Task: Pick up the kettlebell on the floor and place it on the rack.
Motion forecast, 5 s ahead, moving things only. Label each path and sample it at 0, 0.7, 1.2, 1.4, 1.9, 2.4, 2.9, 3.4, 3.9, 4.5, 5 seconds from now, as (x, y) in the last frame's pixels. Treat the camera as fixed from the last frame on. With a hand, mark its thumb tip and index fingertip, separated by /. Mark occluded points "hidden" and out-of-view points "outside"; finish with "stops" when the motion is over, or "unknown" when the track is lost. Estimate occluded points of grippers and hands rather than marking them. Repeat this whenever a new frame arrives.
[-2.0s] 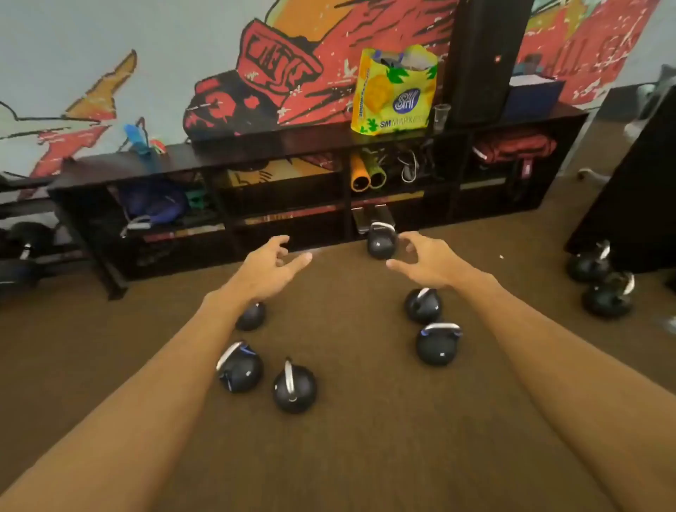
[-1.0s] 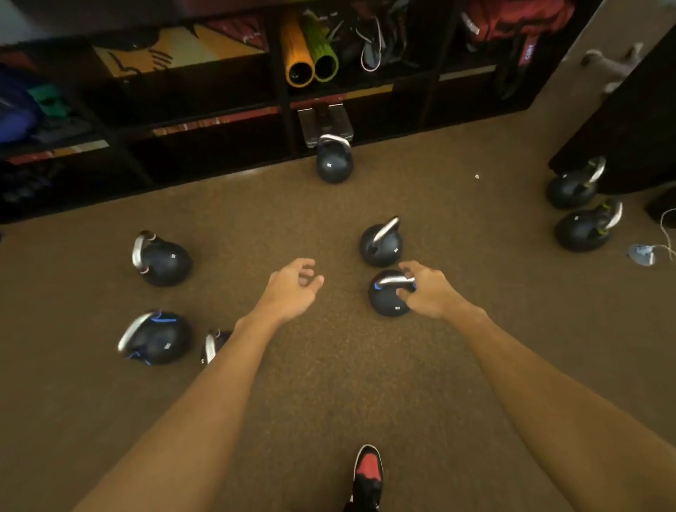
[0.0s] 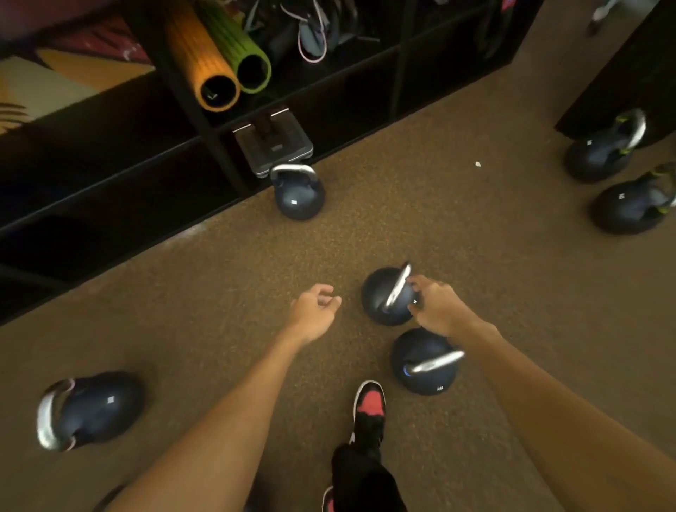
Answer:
black 12 kg kettlebell: (389, 295) (389, 295) (389, 294) (388, 293) (369, 309) (291, 288) (192, 259) (90, 215) (54, 186) (19, 177) (5, 165)
left hand: (338, 298)/(334, 291) (365, 270)/(361, 275) (377, 283)/(363, 282) (377, 285)/(362, 281) (354, 282)/(346, 285) (259, 266)/(280, 276) (152, 249)/(183, 255) (46, 209)/(75, 211) (9, 194)/(38, 188) outside/(3, 182) outside
right hand: (414, 310)/(410, 283) (386, 285)/(388, 276) (380, 294)/(397, 289) (378, 290)/(396, 287) (355, 278)/(369, 286) (266, 252)/(280, 266) (133, 212)/(152, 228) (11, 160)/(34, 177) outside outside outside

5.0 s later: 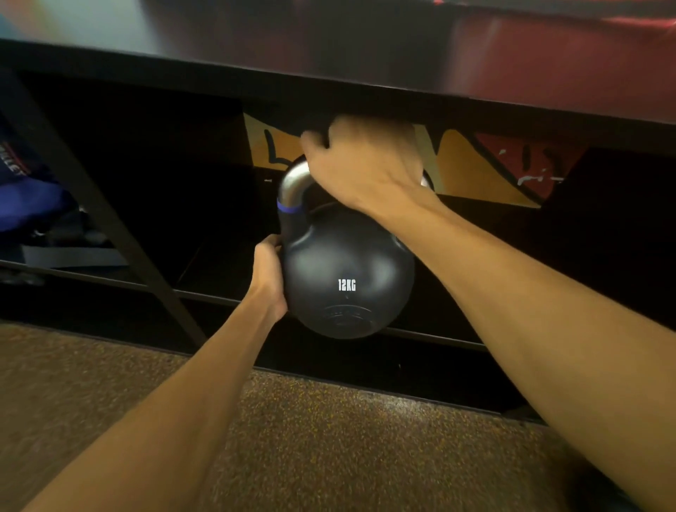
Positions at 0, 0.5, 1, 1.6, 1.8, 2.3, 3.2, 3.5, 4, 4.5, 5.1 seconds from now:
black 12 kg kettlebell: (346, 257) (349, 252) (335, 236) (285, 185) (278, 175) (281, 167) (282, 186) stops
left hand: (280, 238)/(310, 243) (295, 224)/(308, 224) (302, 209)/(300, 209) (252, 137)/(249, 159) (246, 125)/(254, 160) (251, 117)/(257, 148) (309, 178)/(294, 186) (416, 222)/(393, 219) (618, 385)/(577, 376) outside outside
right hand: (310, 129)/(334, 159) (358, 262)/(436, 203) (351, 234)/(395, 211) (287, 173)/(336, 160) (280, 161)/(329, 152) (282, 147)/(328, 141) (323, 203)/(359, 195) (414, 257)/(434, 245) (634, 438)/(620, 415) outside outside

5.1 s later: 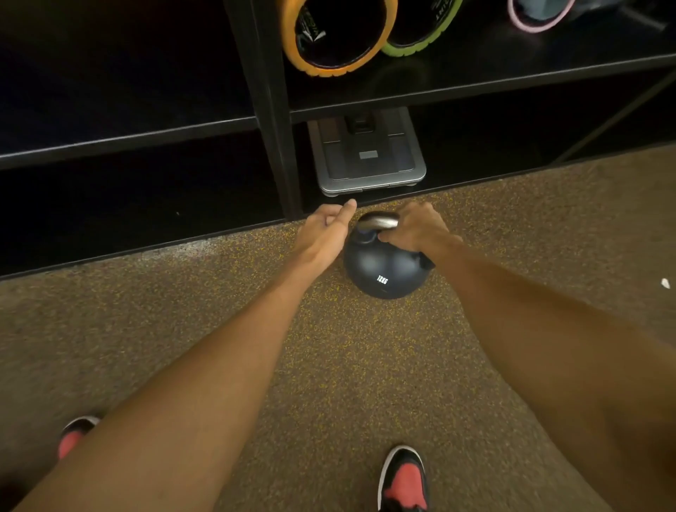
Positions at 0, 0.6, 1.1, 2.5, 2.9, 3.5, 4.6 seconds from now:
black 12 kg kettlebell: (388, 257) (342, 318) (185, 405) outside outside outside outside
left hand: (352, 200)/(350, 215) (287, 228)/(295, 248) (157, 284)/(182, 305) unknown
right hand: (379, 236)/(399, 221) (326, 308)/(344, 292) (110, 418)/(143, 379) outside unknown

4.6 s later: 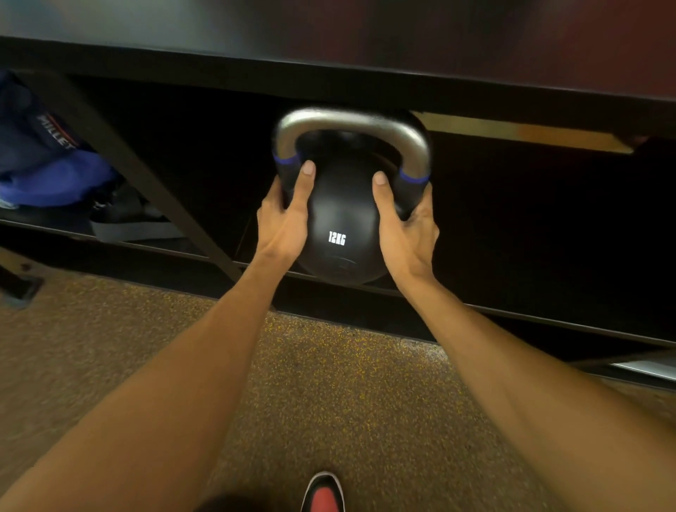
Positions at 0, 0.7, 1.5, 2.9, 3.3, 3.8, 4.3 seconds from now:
black 12 kg kettlebell: (346, 203) (304, 189) (293, 184) (291, 199) stops
left hand: (312, 167)/(314, 171) (263, 151)/(270, 161) (252, 146)/(248, 160) outside/(526, 471) unknown
right hand: (378, 182)/(393, 180) (330, 170)/(346, 167) (315, 177)/(347, 166) outside outside unknown

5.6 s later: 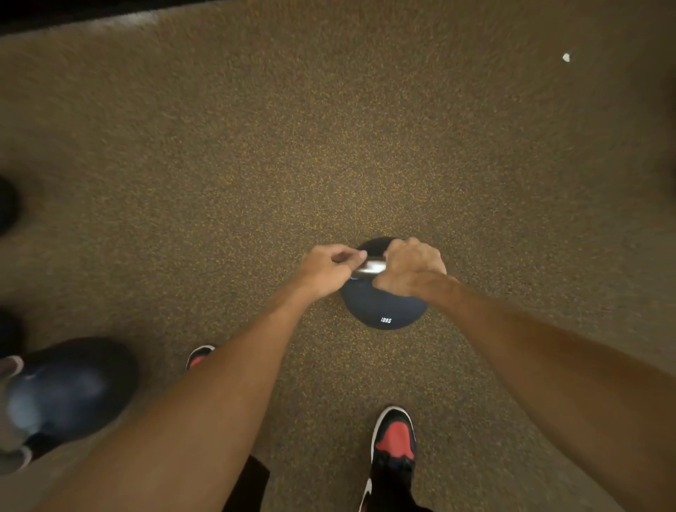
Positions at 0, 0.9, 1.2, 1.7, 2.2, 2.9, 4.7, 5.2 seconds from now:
black 10 kg kettlebell: (384, 286) (32, 43) outside outside outside outside hidden hidden
left hand: (366, 253)/(364, 256) outside outside outside outside outside unknown
right hand: (381, 276)/(393, 258) outside outside outside outside outside unknown

